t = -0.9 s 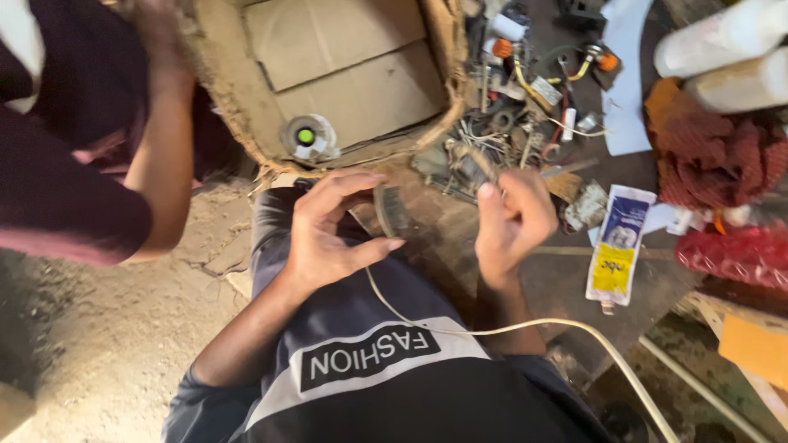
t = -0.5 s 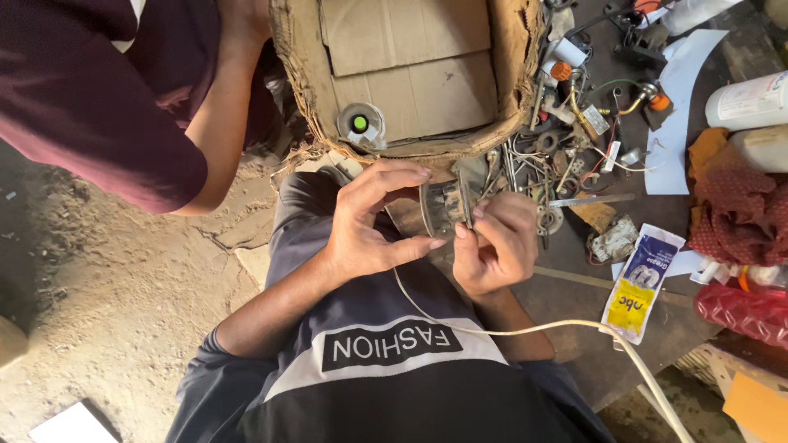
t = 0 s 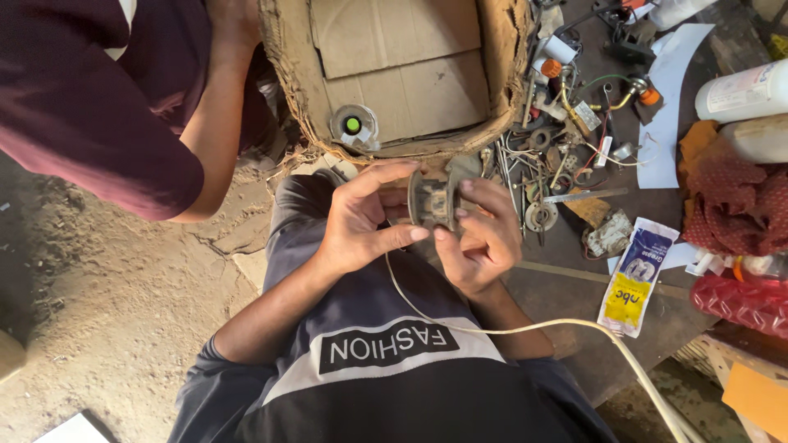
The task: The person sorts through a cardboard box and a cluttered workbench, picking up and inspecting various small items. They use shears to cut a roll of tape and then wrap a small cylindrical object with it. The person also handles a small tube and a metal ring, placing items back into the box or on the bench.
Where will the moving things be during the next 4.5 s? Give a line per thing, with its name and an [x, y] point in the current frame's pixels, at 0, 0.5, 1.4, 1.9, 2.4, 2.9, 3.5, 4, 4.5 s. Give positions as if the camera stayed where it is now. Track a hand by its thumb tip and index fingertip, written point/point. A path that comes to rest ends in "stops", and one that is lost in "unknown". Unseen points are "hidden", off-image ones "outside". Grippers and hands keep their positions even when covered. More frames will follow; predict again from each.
grey metal spool: [432, 201] [431, 195] [353, 191] [331, 191] [325, 208] [321, 203] [306, 207] [318, 198] [320, 197]
brass gas torch with orange knob: [569, 105] [569, 105] [575, 119] [602, 59] [481, 87] outside stops
brass gas torch with orange knob: [622, 102] [622, 102] [622, 102] [622, 102] [622, 102] [622, 102] [646, 112] [670, 129] [690, 211]
left hand: [421, 235]/[417, 169] [410, 223]/[428, 165] [352, 204]/[352, 159] [328, 205]/[327, 160] [325, 220]/[325, 180] [318, 217]/[317, 180] [311, 223]/[312, 182] [323, 210]/[317, 170] [325, 209]/[317, 170]
right hand: [438, 224]/[459, 210] [421, 216]/[442, 210] [580, 137]/[592, 128] [579, 111]/[569, 108] [505, 143]/[487, 150] [354, 229]/[338, 169] [658, 102]/[675, 87] [679, 135]/[708, 128] [724, 210]/[740, 218]

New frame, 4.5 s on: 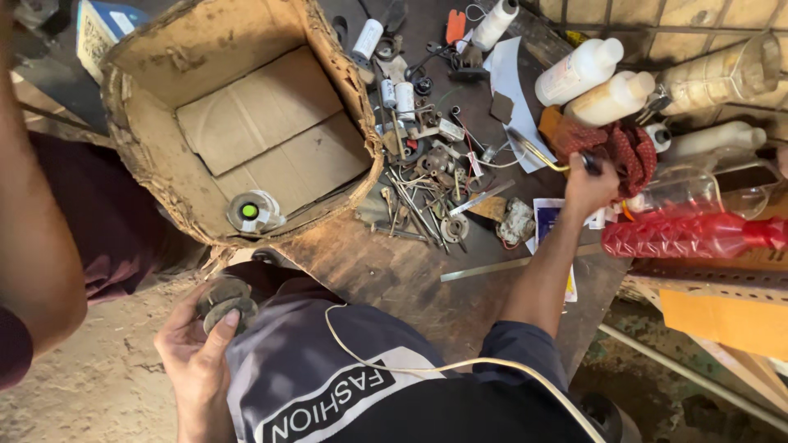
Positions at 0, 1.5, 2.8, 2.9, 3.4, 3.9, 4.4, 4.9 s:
grey metal spool: [227, 304] [212, 301] [237, 300] [237, 306] [182, 331] [146, 357] [158, 347] [149, 351]
brass gas torch with orange knob: [554, 165] [522, 147] [522, 147] [522, 147] [522, 147] [522, 147] [522, 147] hidden
orange and black electrical part: [456, 26] [456, 26] outside outside [125, 155] [99, 146] [100, 128] [100, 146]
left hand: [236, 313]/[214, 281] [227, 302]/[202, 279] [215, 333]/[208, 275] [215, 346]/[208, 278] [179, 364]/[158, 300] [148, 380]/[128, 333] [154, 369]/[138, 330] [152, 365]/[130, 339]
right hand: [577, 153]/[591, 154] outside outside outside [177, 155]/[150, 134] [150, 127]/[151, 130] [159, 113]/[164, 117] [160, 136]/[125, 132]

